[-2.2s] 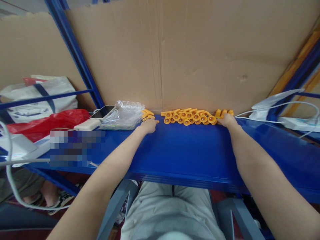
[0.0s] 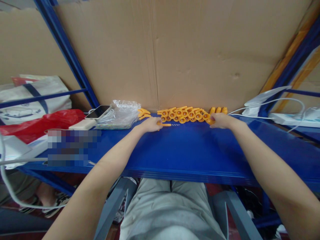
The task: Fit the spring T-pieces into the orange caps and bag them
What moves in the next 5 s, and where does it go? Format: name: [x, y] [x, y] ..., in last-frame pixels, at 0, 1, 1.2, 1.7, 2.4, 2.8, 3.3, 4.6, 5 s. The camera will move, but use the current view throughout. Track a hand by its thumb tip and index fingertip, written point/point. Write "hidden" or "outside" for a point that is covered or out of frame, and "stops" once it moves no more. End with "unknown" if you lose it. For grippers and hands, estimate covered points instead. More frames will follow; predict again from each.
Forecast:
orange T-piece with metal spring: [163, 125] [166, 120] [166, 120] stops
orange cap: [211, 121] [192, 118] [189, 119] [185, 120] stops
left hand: [161, 126]/[162, 126] [165, 122]/[165, 120] [166, 122]/[166, 119] [170, 123]/[169, 120] [172, 122]/[168, 119] [172, 122]/[167, 119] [173, 121]/[168, 118] stops
right hand: [209, 126]/[208, 122] [190, 121]/[188, 116] [188, 122]/[186, 118] [186, 122]/[182, 118] [185, 124]/[185, 118] [185, 112]/[188, 122] [187, 110]/[189, 123] [184, 119]/[185, 120] [185, 117]/[186, 120]

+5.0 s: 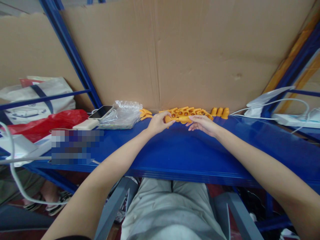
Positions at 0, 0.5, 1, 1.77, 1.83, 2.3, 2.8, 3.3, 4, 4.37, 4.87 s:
orange T-piece with metal spring: [170, 119] [176, 118] [176, 120] [177, 121] [177, 121] [177, 122] [180, 113] [174, 99] [167, 109] stops
orange cap: [185, 119] [190, 115] [191, 116] [190, 116] [190, 116] [190, 117] [194, 108] [179, 102] [170, 113] stops
orange T-piece with metal spring: [147, 117] [147, 117] [148, 116] [154, 120] stops
left hand: [174, 121]/[171, 117] [146, 119]/[148, 116] [146, 121]/[149, 120] [152, 121]/[154, 121] [151, 122]/[154, 119] [150, 122]/[154, 119] [151, 126]/[156, 124] [152, 126]/[157, 124] [153, 126]/[157, 124] [153, 125]/[159, 123] [154, 124]/[157, 121]
right hand: [186, 117]/[187, 120] [193, 112]/[194, 114] [191, 112]/[194, 114] [190, 112]/[194, 114] [190, 113]/[194, 115] [190, 113]/[194, 115] [195, 104]/[199, 107] [175, 106]/[175, 101] [168, 116]/[168, 111] [182, 107]/[181, 102] [220, 109]/[218, 103]

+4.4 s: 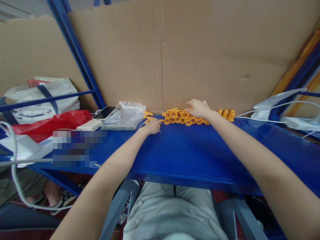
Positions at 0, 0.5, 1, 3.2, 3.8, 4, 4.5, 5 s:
orange T-piece with metal spring: [159, 122] [159, 122] [159, 123] [161, 125] [164, 128] [165, 127] [168, 128] [169, 121]
orange cap: [220, 113] [220, 113] [219, 115] hidden [227, 126] [228, 125] [227, 124] [215, 113]
left hand: [156, 126]/[162, 124] [157, 126]/[160, 122] [158, 125]/[161, 123] [156, 127]/[161, 123] [161, 130]/[160, 130] [161, 130]/[160, 130] [163, 130]/[164, 130] [168, 124]/[169, 121]
right hand: [186, 108]/[185, 103] [225, 111]/[223, 105] [220, 113]/[219, 111] unknown

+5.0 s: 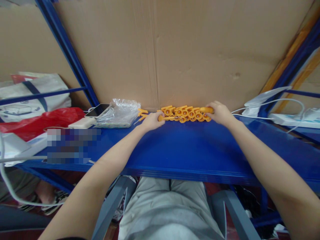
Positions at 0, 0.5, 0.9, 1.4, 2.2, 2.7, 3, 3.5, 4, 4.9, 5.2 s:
orange cap: [206, 110] [193, 117] [191, 118] [186, 119] stops
left hand: [163, 121]/[163, 118] [166, 121]/[166, 117] [165, 121]/[166, 117] [169, 122]/[169, 119] [167, 122]/[168, 118] [167, 122]/[168, 119] [167, 122]/[169, 118] [166, 121]/[168, 117] [167, 121]/[168, 117] [171, 120]/[168, 117] [171, 119]/[168, 117]
right hand: [205, 113]/[204, 109] [191, 119]/[187, 115] [189, 120]/[185, 115] [185, 120]/[178, 115] [183, 122]/[181, 115] [185, 119]/[186, 118] [186, 109]/[187, 121] [185, 113]/[187, 120] [184, 117]/[183, 115] stops

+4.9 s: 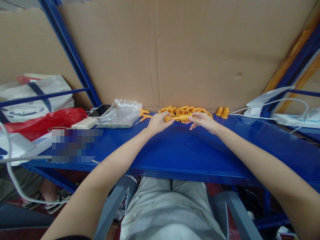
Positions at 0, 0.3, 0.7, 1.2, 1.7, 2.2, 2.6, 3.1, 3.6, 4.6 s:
orange T-piece with metal spring: [170, 119] [169, 119] [169, 119] [169, 119] [175, 110] [179, 100] [175, 107] stops
orange cap: [186, 117] [185, 117] [186, 118] [185, 118] [193, 109] [186, 102] [179, 109] [179, 112] [175, 113] [175, 113]
orange T-piece with metal spring: [146, 117] [146, 117] [146, 117] [146, 117] [146, 117] [147, 116] [150, 119] [151, 122] stops
left hand: [172, 120]/[170, 117] [172, 120]/[170, 117] [172, 120]/[170, 117] [173, 120]/[170, 117] [167, 115]/[166, 107] [150, 122]/[151, 117] [149, 120]/[150, 120] [150, 119]/[152, 122] stops
right hand: [185, 117]/[185, 119] [185, 118]/[184, 117] [185, 116]/[187, 120] [185, 113]/[188, 121] [196, 105]/[194, 108] [181, 105]/[184, 100] [174, 113]/[175, 108] [177, 114]/[174, 108] [223, 111]/[225, 107] unknown

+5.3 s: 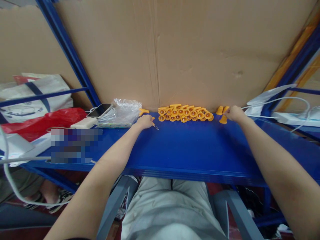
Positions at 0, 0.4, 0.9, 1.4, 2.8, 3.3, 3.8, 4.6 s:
orange T-piece with metal spring: [153, 123] [155, 124] [155, 124] [164, 121] [169, 120] stops
orange cap: [223, 119] [222, 121] [220, 121] [224, 118] [188, 120] [188, 119] stops
left hand: [151, 123]/[153, 123] [150, 125]/[152, 126] [152, 127]/[151, 128] [160, 124]/[162, 121] [171, 122]/[170, 118] [174, 121]/[170, 118] [173, 121]/[168, 118] [174, 122]/[167, 119]
right hand: [224, 114]/[225, 115] [219, 115]/[224, 119] [216, 116]/[220, 120] [220, 121]/[225, 118] [185, 122]/[179, 118] [185, 122]/[180, 114] [187, 122]/[185, 115] [185, 119]/[185, 116]

